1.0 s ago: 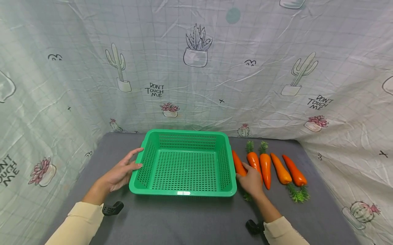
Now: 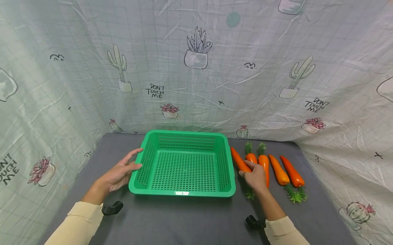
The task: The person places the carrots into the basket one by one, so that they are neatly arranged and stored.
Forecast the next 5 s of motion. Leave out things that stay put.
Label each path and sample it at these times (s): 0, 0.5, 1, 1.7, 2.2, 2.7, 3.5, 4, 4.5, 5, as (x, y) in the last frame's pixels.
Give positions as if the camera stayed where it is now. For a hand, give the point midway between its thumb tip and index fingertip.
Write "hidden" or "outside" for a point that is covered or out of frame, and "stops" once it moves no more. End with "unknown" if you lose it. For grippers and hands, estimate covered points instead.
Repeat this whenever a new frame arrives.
orange toy carrot: (240, 162) (242, 160) (243, 159) (242, 157) (241, 155) (236, 154) (226, 152) (220, 149) (211, 149) (204, 148)
right hand: (241, 167) (244, 165) (245, 164) (244, 162) (243, 160) (240, 159) (230, 156) (225, 153) (217, 153) (209, 151)

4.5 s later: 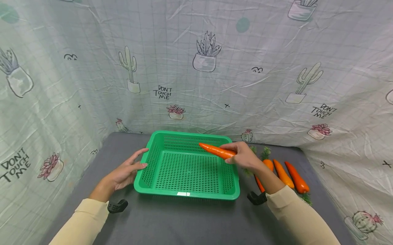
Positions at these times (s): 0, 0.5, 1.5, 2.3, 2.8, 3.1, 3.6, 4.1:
orange toy carrot: (217, 151) (210, 150) (199, 148) (194, 147) (192, 148) (192, 148) (189, 148) (188, 150)
right hand: (222, 155) (214, 153) (203, 151) (198, 151) (196, 152) (196, 151) (193, 152) (192, 153)

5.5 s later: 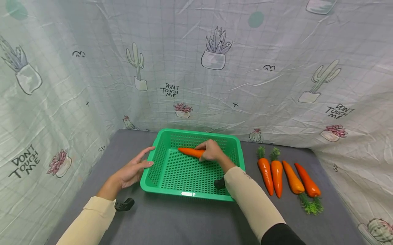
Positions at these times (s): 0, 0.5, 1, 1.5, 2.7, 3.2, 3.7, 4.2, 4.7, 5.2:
right hand: (195, 156) (195, 156) (198, 155) (201, 153) (202, 152) (206, 150) (210, 149) (213, 148) (218, 146) (223, 146)

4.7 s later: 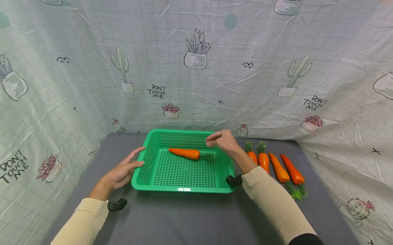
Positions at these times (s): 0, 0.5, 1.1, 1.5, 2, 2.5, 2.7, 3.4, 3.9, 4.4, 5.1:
right hand: (206, 143) (210, 142) (215, 142) (219, 141) (225, 141) (230, 142) (231, 142) (237, 143) (241, 144) (245, 146) (251, 149)

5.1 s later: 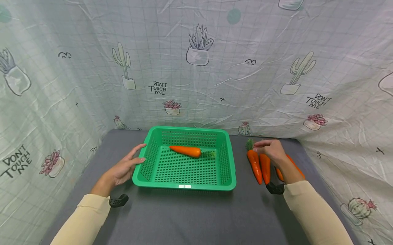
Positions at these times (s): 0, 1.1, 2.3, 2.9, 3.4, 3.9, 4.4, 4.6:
right hand: (252, 147) (257, 154) (252, 155) (248, 156) (248, 156) (251, 154) (253, 151) (254, 150)

